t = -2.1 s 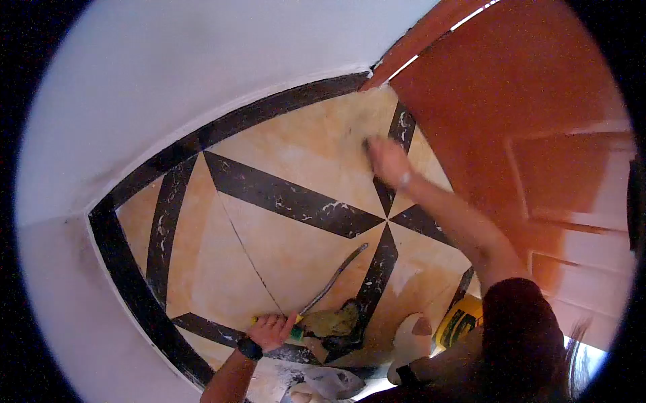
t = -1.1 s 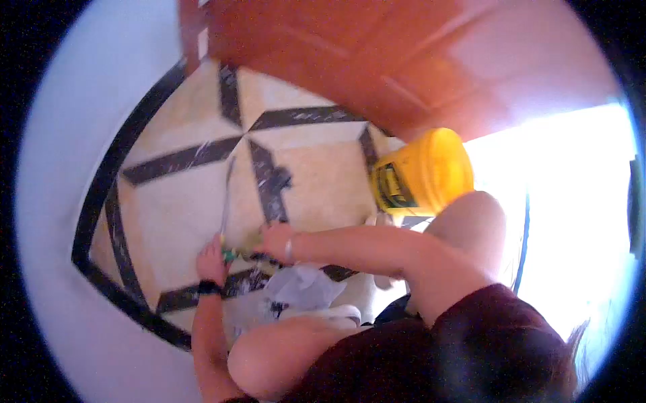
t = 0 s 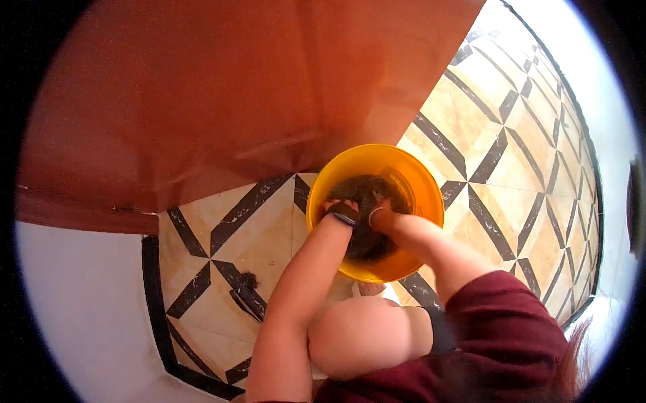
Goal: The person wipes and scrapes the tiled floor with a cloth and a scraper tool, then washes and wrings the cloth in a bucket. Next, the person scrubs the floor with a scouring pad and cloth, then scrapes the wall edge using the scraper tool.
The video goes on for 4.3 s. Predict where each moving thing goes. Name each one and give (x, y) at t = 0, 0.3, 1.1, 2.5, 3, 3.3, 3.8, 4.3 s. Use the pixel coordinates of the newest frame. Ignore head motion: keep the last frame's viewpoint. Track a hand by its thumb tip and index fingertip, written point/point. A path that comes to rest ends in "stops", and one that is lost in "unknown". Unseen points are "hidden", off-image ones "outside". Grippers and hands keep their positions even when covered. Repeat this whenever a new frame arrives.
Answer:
green and black cloth: (363, 201) (379, 222) (354, 217) (379, 222) (391, 220) (382, 203) (389, 216) (381, 207)
left hand: (355, 214)/(351, 201) (371, 239)/(374, 216) (348, 227)/(351, 216) (403, 247)/(391, 194) (391, 216)/(386, 187) (357, 193)/(350, 188) (368, 179)/(383, 175) (372, 198)/(361, 196)
right hand: (372, 228)/(369, 217) (381, 215)/(374, 212) (348, 235)/(349, 231) (383, 213)/(377, 204) (402, 201)/(394, 193) (378, 205)/(392, 186) (358, 224)/(371, 213) (379, 187)/(367, 187)

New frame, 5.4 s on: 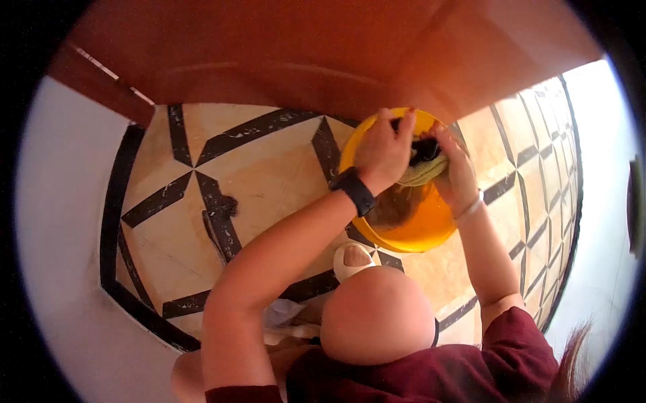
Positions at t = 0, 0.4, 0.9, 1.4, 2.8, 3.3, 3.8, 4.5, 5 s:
green and black cloth: (420, 159) (208, 122) (78, 223) (135, 235) (130, 222) (182, 123) (157, 215) (182, 212) (158, 172)
left hand: (417, 130)/(403, 124) (203, 206)/(167, 143) (96, 260)/(83, 229) (123, 233)/(122, 217) (140, 278)/(144, 273) (126, 296)/(131, 292) (113, 291)/(117, 285) (114, 309)/(119, 303) (136, 324)/(141, 320)
right hand: (437, 132)/(426, 123) (233, 45)/(210, 68) (50, 247)/(52, 216) (125, 284)/(112, 263) (128, 229)/(122, 227) (175, 134)/(175, 120) (149, 218)/(144, 215) (191, 223)/(177, 221) (159, 176)/(148, 166)

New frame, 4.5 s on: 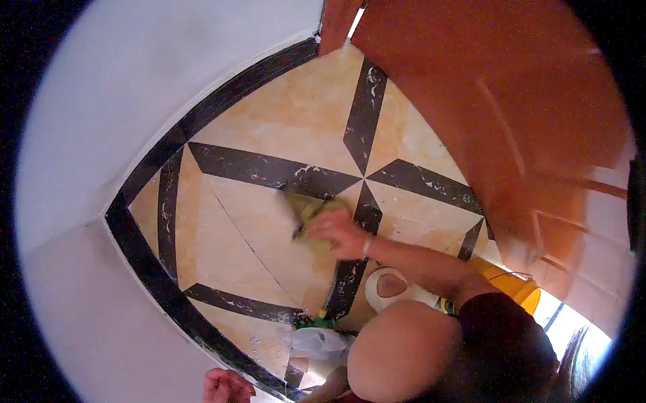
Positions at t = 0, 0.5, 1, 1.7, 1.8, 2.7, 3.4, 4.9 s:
green and black cloth: (315, 218) (306, 135) (301, 285) (293, 267) stops
steel wool scouring pad: (374, 250) (374, 250) (380, 248) (535, 325) (497, 308) hidden (314, 92) (203, 142)
left hand: (220, 387)/(224, 373) (240, 389)/(241, 378) (297, 304)/(283, 288) unknown
right hand: (331, 248)/(311, 234) (310, 148)/(304, 120) (385, 263)/(375, 254) (537, 323)/(532, 322) (496, 309)/(499, 306) (518, 286)/(523, 283) (315, 104)/(312, 94) (209, 145)/(202, 142)

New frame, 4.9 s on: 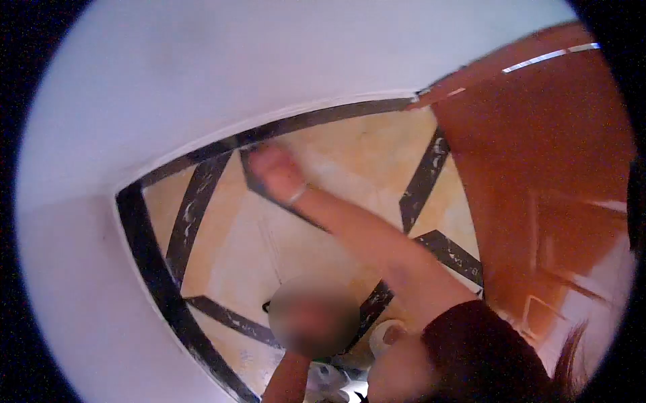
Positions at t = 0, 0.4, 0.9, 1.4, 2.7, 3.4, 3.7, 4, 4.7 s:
green and black cloth: (311, 312) (311, 312) (311, 312) (311, 312) (311, 312) (311, 312) (311, 312) (288, 314) (228, 181)
steel wool scouring pad: (256, 153) (416, 119) (344, 139) (452, 199) (307, 132) (272, 138) (203, 224) (269, 297) (269, 297)
left hand: (322, 311)/(315, 302) (323, 312)/(315, 303) (327, 309)/(320, 301) (325, 309)/(317, 299) (327, 307)/(319, 298) (324, 307)/(316, 299) (322, 307)/(315, 302) (241, 299)/(256, 296) (297, 279)/(298, 262)
right hand: (266, 163)/(259, 156) (418, 130)/(418, 121) (363, 149)/(360, 142) (454, 216)/(455, 203) (288, 137)/(299, 126) (262, 152)/(269, 139) (211, 240)/(196, 228) (263, 308)/(252, 273) (211, 205)/(212, 186)

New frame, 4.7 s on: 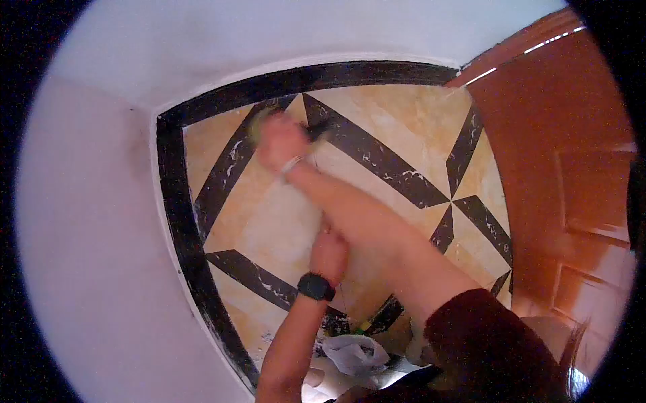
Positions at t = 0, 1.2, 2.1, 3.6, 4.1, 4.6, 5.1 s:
green and black cloth: (285, 129) (277, 121) (246, 122) (413, 91) (171, 148) (197, 239) (168, 210)
left hand: (350, 235)/(352, 216) (324, 279)/(323, 257) (329, 277)/(329, 257) (323, 284)/(321, 263) stops
right hand: (267, 145)/(271, 126) (257, 115)/(275, 108) (221, 137)/(225, 130) (423, 72)/(430, 76) (174, 145)/(170, 120) (194, 232)/(180, 212) (168, 219)/(156, 195)

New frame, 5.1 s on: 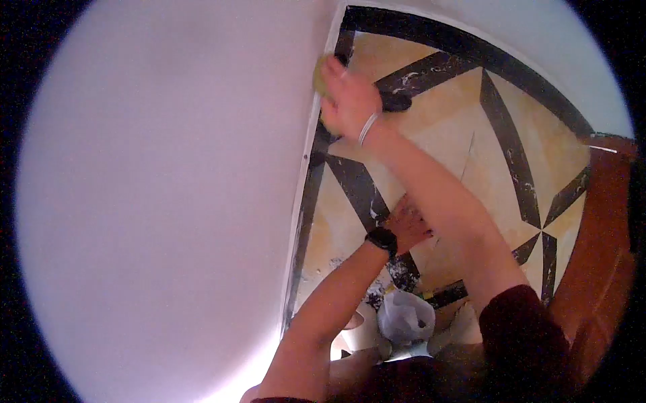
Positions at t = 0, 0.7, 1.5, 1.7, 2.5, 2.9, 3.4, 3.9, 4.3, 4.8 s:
green and black cloth: (335, 91) (314, 242) (347, 161) (338, 244) (388, 197) (406, 224) (426, 259) stops
steel wool scouring pad: (429, 212) (429, 212) (429, 212) (429, 212) (388, 284) (381, 245) (369, 183) (369, 112) (368, 75) (363, 43)
left hand: (424, 235)/(432, 219) (444, 272)/(449, 249) (429, 267)/(436, 245) (433, 261)/(438, 237) (375, 296)/(385, 281) (365, 232)/(362, 221) (366, 194)/(360, 175) (428, 256)/(433, 230) (427, 255)/(426, 228) (427, 257)/(425, 230)
right hand: (328, 99)/(326, 70) (302, 265)/(295, 246) (341, 169)/(341, 150) (329, 246)/(322, 235) (376, 221)/(373, 200) (367, 73)/(361, 51) (411, 219)/(404, 207) (371, 82)/(364, 75) (377, 80)/(367, 72) (361, 51)/(361, 47)

